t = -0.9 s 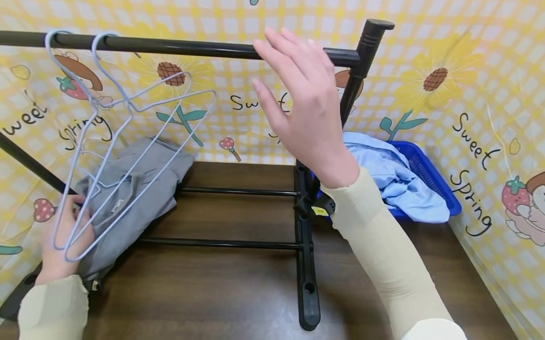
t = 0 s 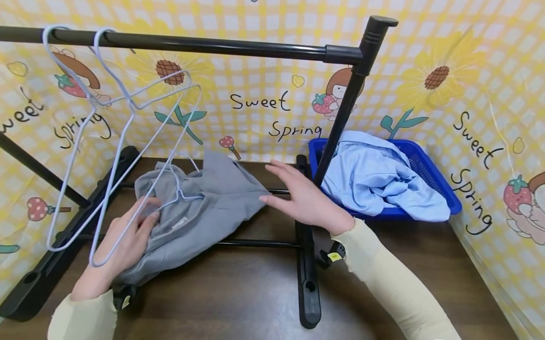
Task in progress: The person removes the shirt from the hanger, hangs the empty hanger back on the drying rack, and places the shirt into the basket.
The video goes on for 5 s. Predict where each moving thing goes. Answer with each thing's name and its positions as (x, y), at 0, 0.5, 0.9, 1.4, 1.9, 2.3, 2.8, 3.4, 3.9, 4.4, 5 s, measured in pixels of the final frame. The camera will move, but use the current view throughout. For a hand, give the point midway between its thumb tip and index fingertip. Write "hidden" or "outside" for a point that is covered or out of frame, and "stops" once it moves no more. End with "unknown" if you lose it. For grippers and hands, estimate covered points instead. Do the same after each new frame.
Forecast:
gray shirt: (200, 215) (215, 244) (252, 259) (288, 265) (261, 240) (260, 239) (258, 241) (262, 242) (265, 242) (269, 242) (274, 241)
light blue wire hanger: (181, 200) (204, 225) (244, 236) (278, 231) (254, 201) (260, 198) (274, 201) (279, 203) (280, 202) (276, 203) (285, 201)
left hand: (153, 207) (173, 229) (207, 238) (234, 234) (222, 201) (227, 198) (238, 201) (238, 204) (220, 215) (225, 212) (233, 215)
right hand: (256, 181) (250, 213) (288, 241) (340, 244) (307, 225) (301, 209) (284, 208) (286, 213) (287, 210) (285, 209) (279, 199)

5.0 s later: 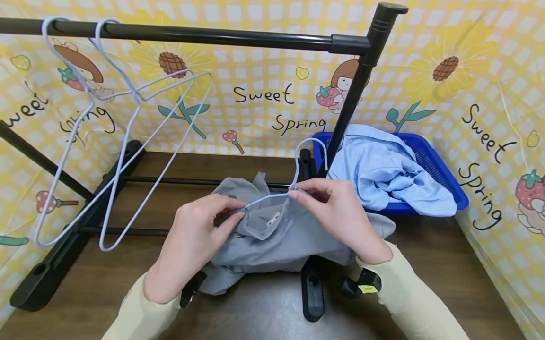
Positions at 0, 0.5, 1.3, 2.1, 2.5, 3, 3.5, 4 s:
gray shirt: (277, 236) (273, 236) (272, 234) (266, 235) (264, 235) (260, 237) (268, 242) (270, 243)
light blue wire hanger: (288, 195) (293, 196) (305, 198) (310, 192) (311, 190) (307, 186) (280, 198) (267, 197)
left hand: (235, 210) (223, 213) (219, 217) (199, 220) (191, 220) (199, 198) (256, 202) (250, 197)
right hand: (282, 194) (291, 192) (292, 185) (313, 184) (317, 179) (314, 172) (276, 182) (269, 187)

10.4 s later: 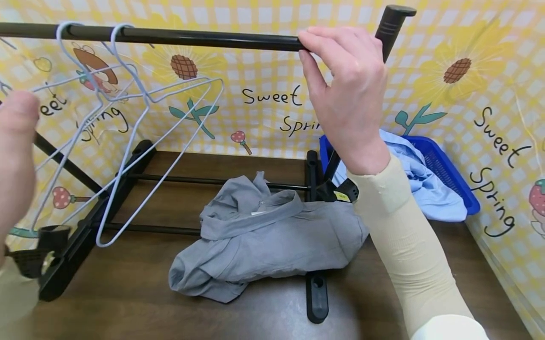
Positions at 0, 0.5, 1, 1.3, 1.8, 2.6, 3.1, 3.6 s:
gray shirt: (264, 237) (264, 237) (264, 237) (270, 238) (269, 241) (305, 197) (453, 168) (452, 139)
right hand: (290, 40) (281, 101) (276, 224) (277, 236) (274, 235) (319, 191) unknown

